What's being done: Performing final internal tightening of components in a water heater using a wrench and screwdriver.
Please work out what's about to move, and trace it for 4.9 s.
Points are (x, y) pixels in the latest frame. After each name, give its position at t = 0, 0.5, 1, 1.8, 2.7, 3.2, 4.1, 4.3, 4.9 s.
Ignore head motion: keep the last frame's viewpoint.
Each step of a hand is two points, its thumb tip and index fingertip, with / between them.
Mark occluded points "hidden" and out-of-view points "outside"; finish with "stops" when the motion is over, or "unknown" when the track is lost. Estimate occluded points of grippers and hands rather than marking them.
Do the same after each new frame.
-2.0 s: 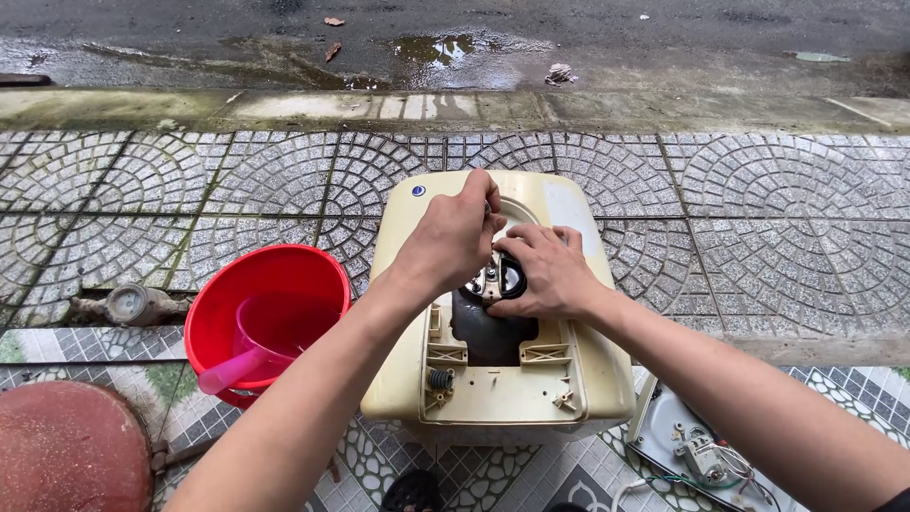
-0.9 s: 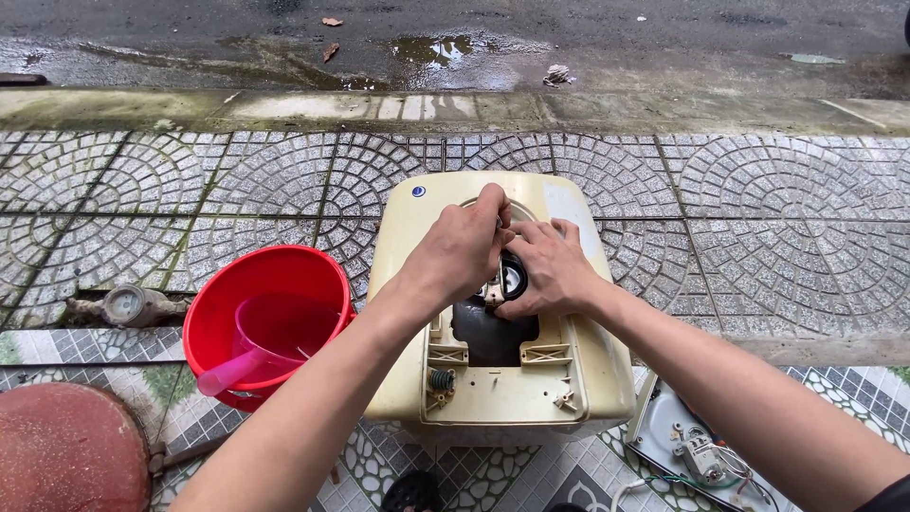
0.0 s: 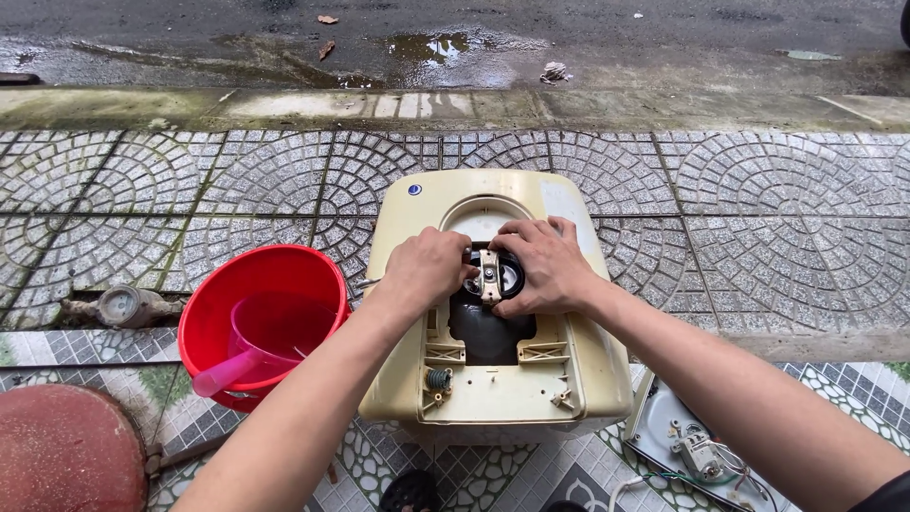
silver metal wrench: (405, 273) (414, 271) (457, 218) (503, 237) (507, 242) (505, 239) (509, 238) (508, 238) (513, 247)
left hand: (466, 269)/(460, 261) (466, 261)/(463, 262) (465, 211)/(453, 232) (518, 230)/(500, 221) (516, 235)/(505, 223) (511, 245)/(496, 229) (512, 253)/(498, 237) (509, 260)/(500, 242) (508, 267)/(505, 252)
right hand: (497, 311)/(494, 249) (497, 310)/(492, 247) (504, 309)/(495, 248) (514, 287)/(509, 291) (507, 295)/(507, 267) (480, 311)/(498, 263) (484, 310)/(503, 271) stops

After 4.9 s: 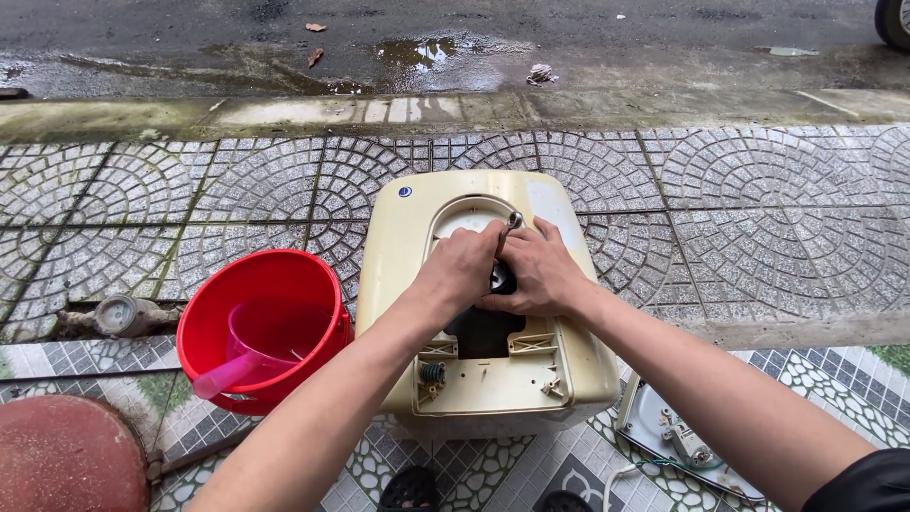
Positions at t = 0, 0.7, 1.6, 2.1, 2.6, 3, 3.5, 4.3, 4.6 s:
silver metal wrench: (502, 242) (478, 237) (493, 249) (485, 242) (495, 248) (478, 241) (497, 249) (481, 240) (485, 244)
right hand: (476, 303)/(494, 266) (477, 304)/(486, 253) (474, 303)/(492, 268) (473, 303)/(493, 267) (473, 304)/(495, 272) (478, 304)/(489, 263) (475, 304)/(495, 272) (478, 294)/(505, 283) (470, 302)/(502, 286)

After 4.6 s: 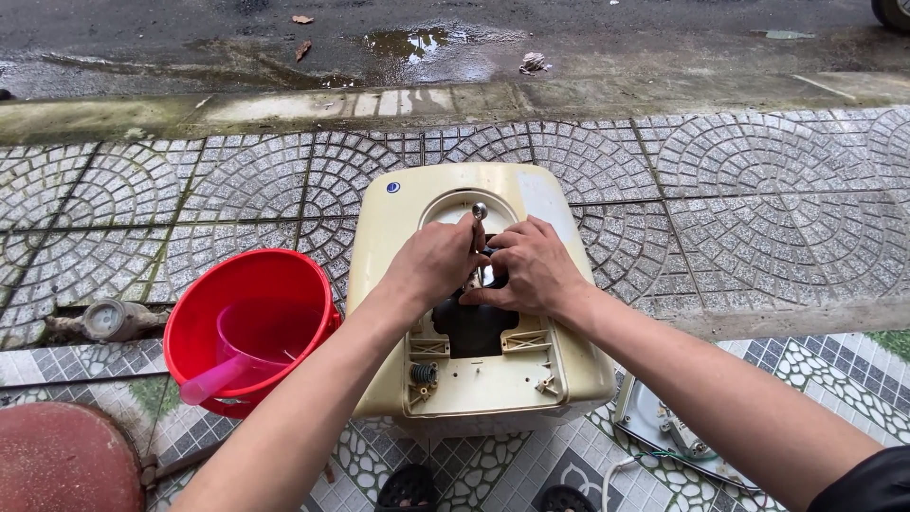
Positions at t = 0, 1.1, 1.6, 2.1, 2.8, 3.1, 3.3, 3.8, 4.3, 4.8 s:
silver metal wrench: (475, 239) (464, 229) (483, 245) (476, 242) (414, 224) (419, 223) (418, 225) (418, 225) (418, 225) (431, 232)
left hand: (486, 260)/(469, 245) (479, 252)/(468, 235) (488, 260)/(477, 243) (485, 260)/(476, 250) (454, 224)/(430, 229) (459, 227)/(435, 232) (459, 228)/(436, 232) (459, 229)/(436, 232) (460, 229)/(436, 232) (465, 240)/(442, 237)
right hand: (461, 299)/(494, 282) (465, 297)/(498, 276) (465, 296)/(488, 260) (468, 305)/(489, 262) (471, 303)/(472, 260) (471, 303)/(471, 261) (472, 302)/(471, 260) (478, 272)/(472, 260) (474, 267)/(474, 264) (471, 286)/(473, 243)

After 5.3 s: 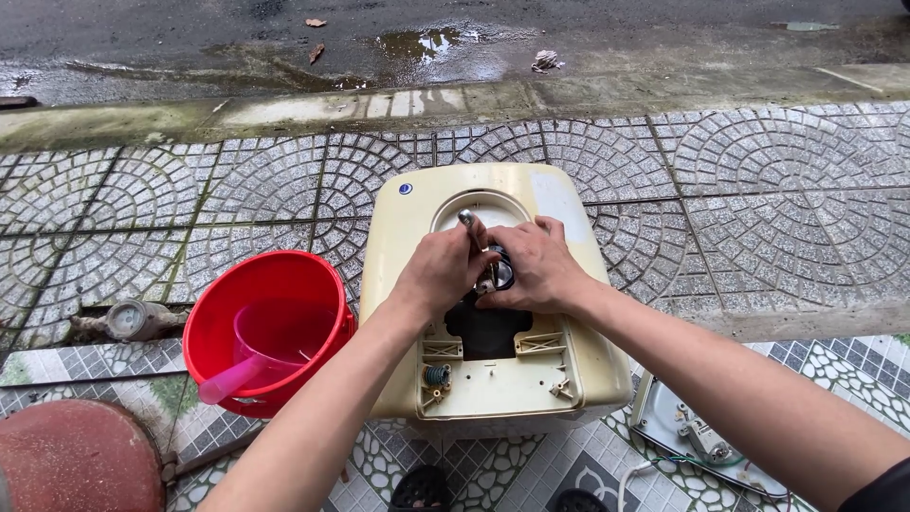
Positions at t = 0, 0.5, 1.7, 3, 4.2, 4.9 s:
silver metal wrench: (475, 242) (486, 227) (466, 221) (503, 248) (497, 235) (420, 220)
left hand: (494, 254)/(478, 243) (494, 248)/(486, 234) (483, 237)/(472, 229) (502, 257)/(497, 250) (506, 248)/(494, 241) (441, 211)/(437, 217)
right hand: (479, 303)/(485, 245) (476, 306)/(494, 256) (492, 300)/(503, 266) (490, 298)/(504, 279) (489, 298)/(504, 280) (485, 309)/(477, 262)

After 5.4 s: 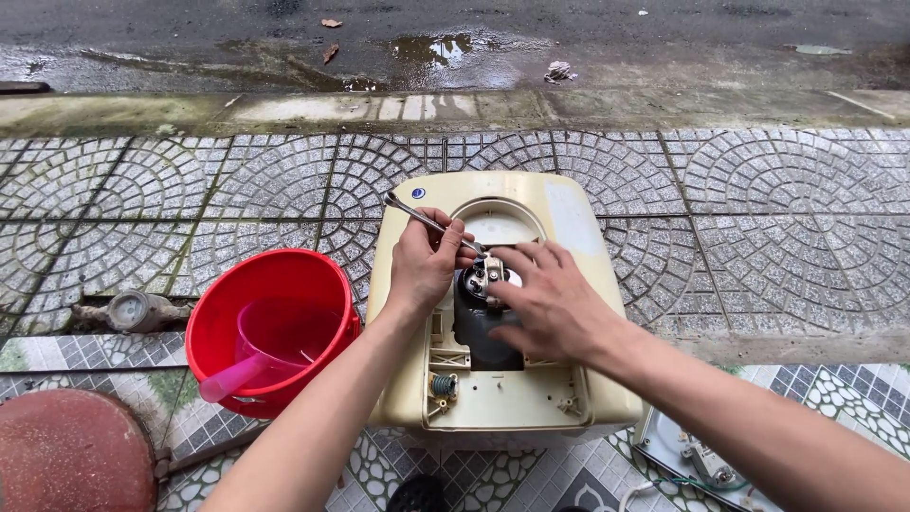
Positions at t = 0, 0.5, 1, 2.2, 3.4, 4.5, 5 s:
silver metal wrench: (434, 225) (438, 226) (440, 228) (475, 244) (470, 243) (470, 247) (482, 256)
left hand: (458, 219)/(451, 225) (461, 218)/(453, 224) (461, 218)/(454, 225) (505, 259)/(491, 257) (501, 257)/(483, 254) (499, 257)/(481, 254) (508, 272)/(489, 256)

